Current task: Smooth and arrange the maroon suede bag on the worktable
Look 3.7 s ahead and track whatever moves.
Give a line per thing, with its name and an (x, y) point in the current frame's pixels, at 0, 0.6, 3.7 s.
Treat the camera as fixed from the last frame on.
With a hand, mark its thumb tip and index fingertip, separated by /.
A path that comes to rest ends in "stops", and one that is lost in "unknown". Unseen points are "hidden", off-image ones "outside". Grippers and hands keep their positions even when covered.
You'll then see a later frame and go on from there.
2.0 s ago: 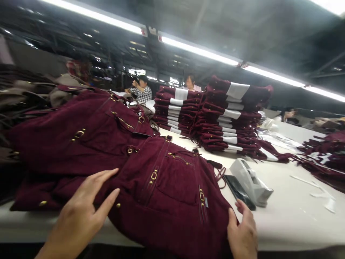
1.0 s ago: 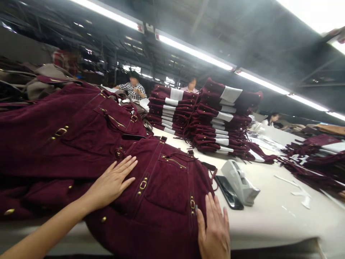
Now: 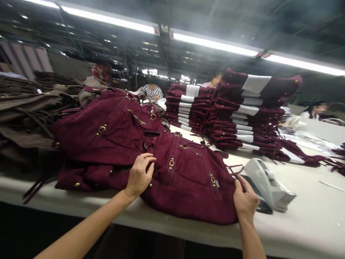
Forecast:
maroon suede bag: (189, 180) (189, 183) (194, 165)
left hand: (152, 163)/(156, 161) (149, 198)/(151, 183) (168, 165)/(171, 146)
right hand: (238, 180)/(239, 176) (230, 188)/(235, 182) (247, 164)/(252, 175)

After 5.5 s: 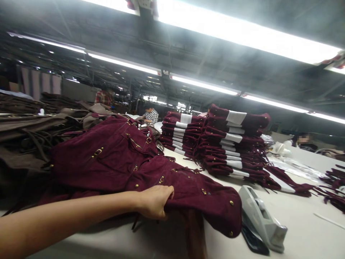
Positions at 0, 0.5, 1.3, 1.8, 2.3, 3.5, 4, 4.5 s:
maroon suede bag: (183, 189) (176, 206) (166, 203) (170, 198) (175, 199) (151, 181) (148, 186) (144, 192)
left hand: (163, 220)/(170, 203) (154, 246)/(162, 214) (122, 184)/(115, 183) (137, 173)/(135, 176) (140, 170)/(136, 174) (153, 192)/(146, 182) unknown

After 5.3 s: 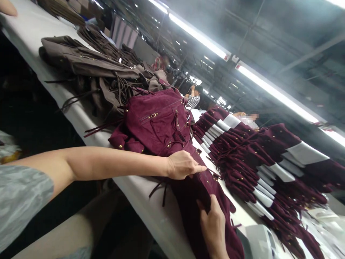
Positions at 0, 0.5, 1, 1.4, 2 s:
maroon suede bag: (201, 198) (198, 196) (194, 186) (194, 189) (195, 182)
left hand: (192, 174)/(199, 172) (178, 173)/(187, 176) (186, 176)/(191, 177) (182, 180)/(182, 179) (187, 171)/(183, 172)
right hand: (201, 200)/(204, 201) (191, 233)/(206, 223) (203, 212)/(203, 217) (209, 241)/(218, 224) (215, 225)/(223, 222)

